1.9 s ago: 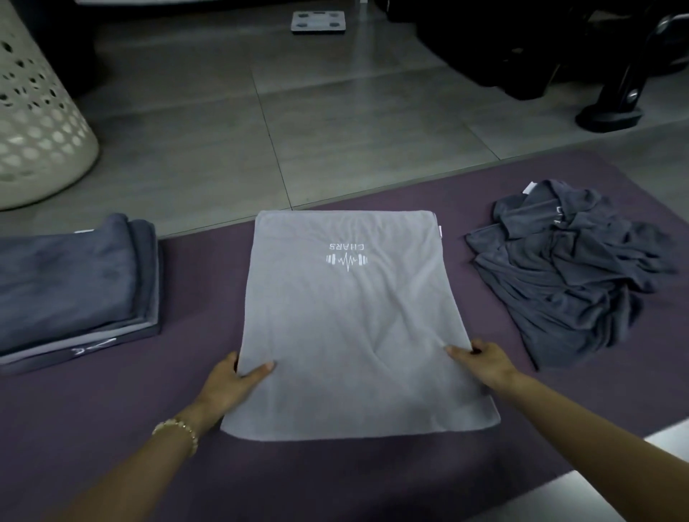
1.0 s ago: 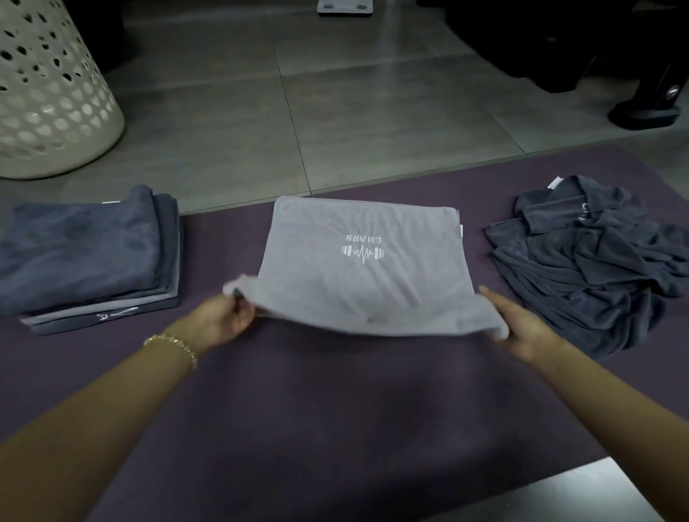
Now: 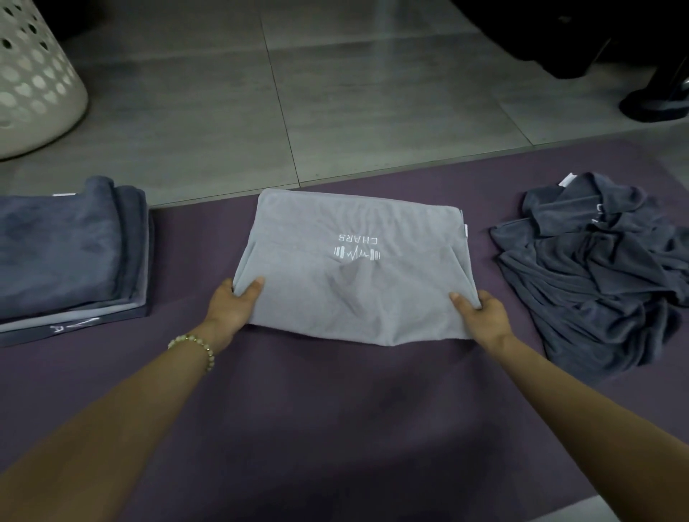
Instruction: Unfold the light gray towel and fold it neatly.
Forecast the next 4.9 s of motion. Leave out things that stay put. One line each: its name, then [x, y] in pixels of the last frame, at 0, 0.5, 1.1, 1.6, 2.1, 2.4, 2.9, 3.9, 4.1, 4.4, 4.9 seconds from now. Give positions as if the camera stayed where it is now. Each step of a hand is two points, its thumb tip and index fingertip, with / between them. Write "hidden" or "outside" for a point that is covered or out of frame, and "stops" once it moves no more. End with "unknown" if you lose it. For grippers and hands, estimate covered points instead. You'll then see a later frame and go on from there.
light gray towel: [358, 271] [360, 338] [363, 339] [368, 318] [366, 304] [365, 304] [368, 303] [365, 305] [362, 303] [375, 302] [411, 304]
left hand: [262, 276]/[251, 282] [249, 367]/[237, 390] [262, 325]/[251, 340] [242, 254]/[242, 243] [259, 244]/[260, 260] [263, 254]/[259, 262] [250, 312]/[252, 326] [261, 313]/[245, 321] [259, 307]/[252, 315] [295, 269]/[295, 249] [369, 302]/[361, 269]
right hand: [451, 292]/[459, 300] [473, 373]/[479, 384] [455, 322]/[471, 340] [497, 264]/[486, 265] [476, 265]/[484, 244] [463, 263]/[469, 247] [472, 322]/[486, 346] [397, 328]/[405, 291] [396, 329]/[405, 292] [422, 309]/[416, 291] [433, 282]/[431, 309]

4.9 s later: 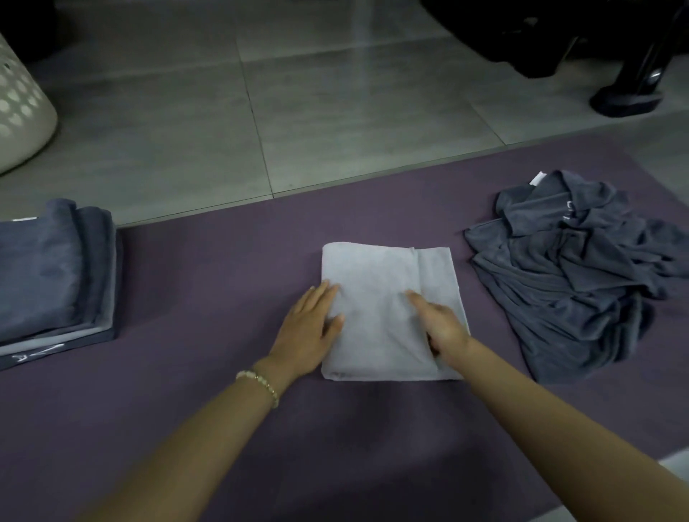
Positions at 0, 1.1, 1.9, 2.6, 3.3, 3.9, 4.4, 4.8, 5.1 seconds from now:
light gray towel: [385, 312] [405, 319] [408, 318] [264, 246] outside outside outside stops
left hand: [342, 313]/[334, 279] [399, 265]/[391, 243] [402, 274]/[398, 271] [214, 209]/[234, 220] outside [19, 397]/[2, 375] [47, 375]/[34, 358] [186, 299]/[178, 284] [344, 276]/[327, 264]
right hand: [407, 289]/[406, 317] [459, 296]/[457, 315] [460, 301]/[469, 314] [330, 274]/[313, 278] outside [32, 265]/[51, 246] [68, 255]/[99, 233] [329, 249]/[328, 213] [478, 302]/[480, 259]

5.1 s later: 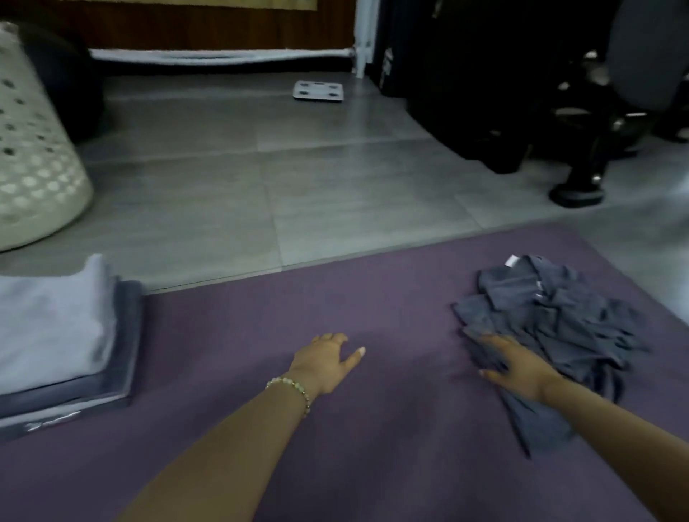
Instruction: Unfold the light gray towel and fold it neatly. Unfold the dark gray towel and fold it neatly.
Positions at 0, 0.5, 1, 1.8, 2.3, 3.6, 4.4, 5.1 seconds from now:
dark gray towel: [554, 325] [569, 337] [567, 350] [455, 364] [384, 393] [327, 389] [349, 390] [353, 424]
left hand: [363, 348]/[346, 335] [453, 372]/[442, 367] [429, 326]/[450, 351] [230, 354]/[239, 359] [178, 400]/[184, 422] [216, 317]/[198, 309] [267, 499]/outside outside/[178, 508]
right hand: [479, 375]/[478, 335] [509, 389]/[529, 371] [446, 359]/[443, 377] [356, 365]/[350, 366] [321, 394]/[321, 394] [319, 293]/[319, 286] [293, 509]/[305, 505] [233, 512]/[234, 510]

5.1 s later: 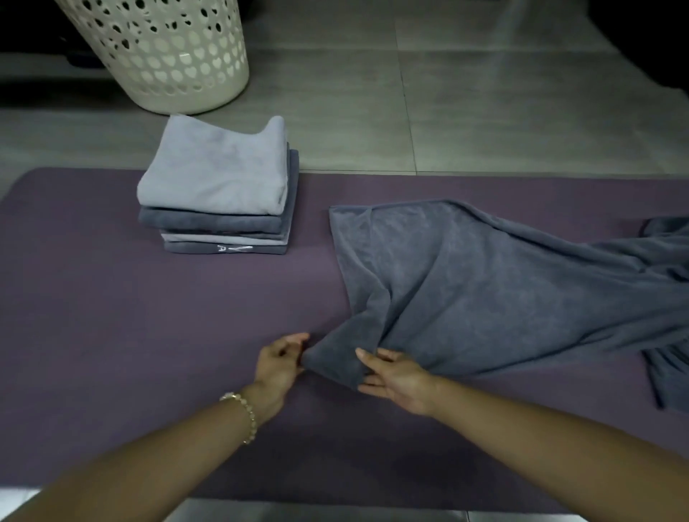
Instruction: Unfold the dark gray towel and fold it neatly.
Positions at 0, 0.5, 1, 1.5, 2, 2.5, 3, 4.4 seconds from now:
dark gray towel: [501, 296] [491, 292] [474, 317] [433, 303] [396, 275] [421, 285] [422, 271] [534, 293]
left hand: [298, 343]/[306, 338] [326, 328]/[320, 339] [338, 299]/[333, 320] [335, 293]/[327, 307] [307, 297]/[302, 308] [324, 291]/[301, 272] [566, 332]/[554, 313] [659, 378]/[619, 397]
right hand: [354, 351]/[352, 350] [379, 339]/[383, 342] [368, 256]/[375, 246] [327, 218]/[336, 218] [324, 173]/[326, 181] [372, 205]/[374, 193] [678, 326]/[684, 321] outside

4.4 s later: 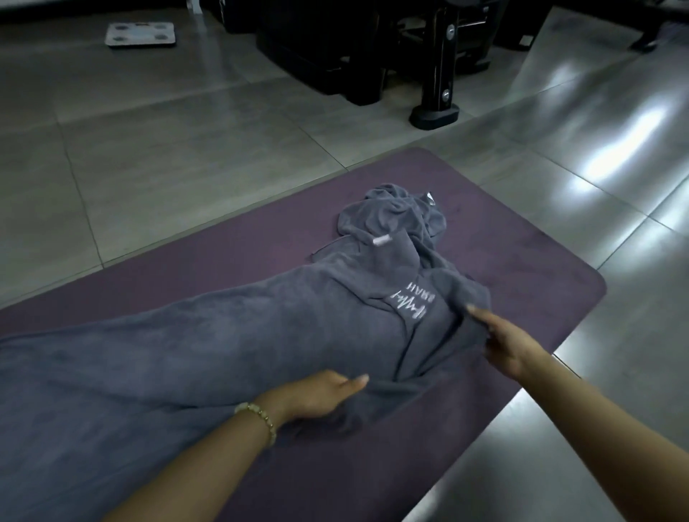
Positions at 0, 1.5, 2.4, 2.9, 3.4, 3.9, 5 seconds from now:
dark gray towel: [248, 350] [395, 304] [319, 303] [253, 339] [156, 385] [107, 409] [100, 430]
left hand: [367, 374]/[359, 404] [435, 196]/[416, 167] [404, 308]/[397, 286] [231, 366]/[237, 348] outside outside [13, 368]/[66, 395]
right hand: [461, 307]/[452, 313] [507, 258]/[500, 266] [540, 292]/[535, 297] [348, 287]/[342, 291] outside outside [27, 371]/[17, 377]

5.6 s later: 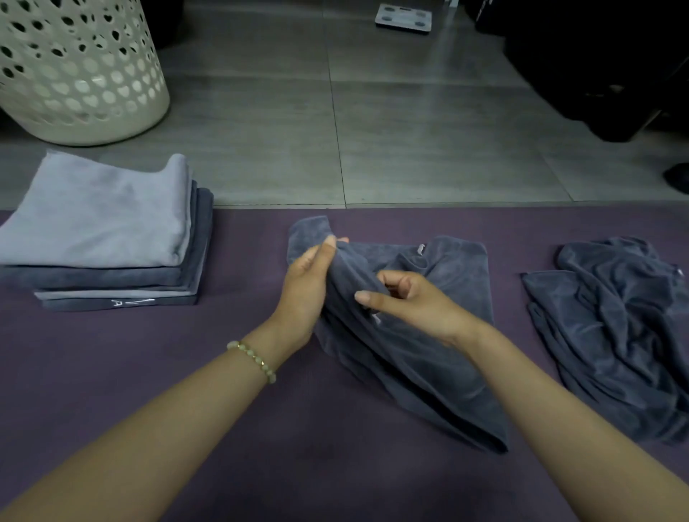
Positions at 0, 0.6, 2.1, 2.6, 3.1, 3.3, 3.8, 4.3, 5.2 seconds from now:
dark gray towel: [409, 344] [371, 338] [373, 327] [371, 328] [384, 326] [390, 330] [399, 341] [419, 314] [454, 212]
left hand: [334, 237]/[353, 257] [315, 296]/[302, 332] [353, 265]/[336, 263] [329, 246]/[332, 256] [386, 245]/[396, 258] [397, 245]/[410, 258] [429, 263]/[434, 262] [398, 163]/[396, 177] [326, 79]/[307, 95]
right hand: [356, 299]/[365, 308] [389, 349]/[408, 358] [402, 278]/[392, 289] [410, 263]/[391, 268] [389, 249]/[400, 249] [403, 243]/[411, 246] [423, 248]/[428, 248] [498, 187]/[510, 197] [657, 147]/[605, 168]

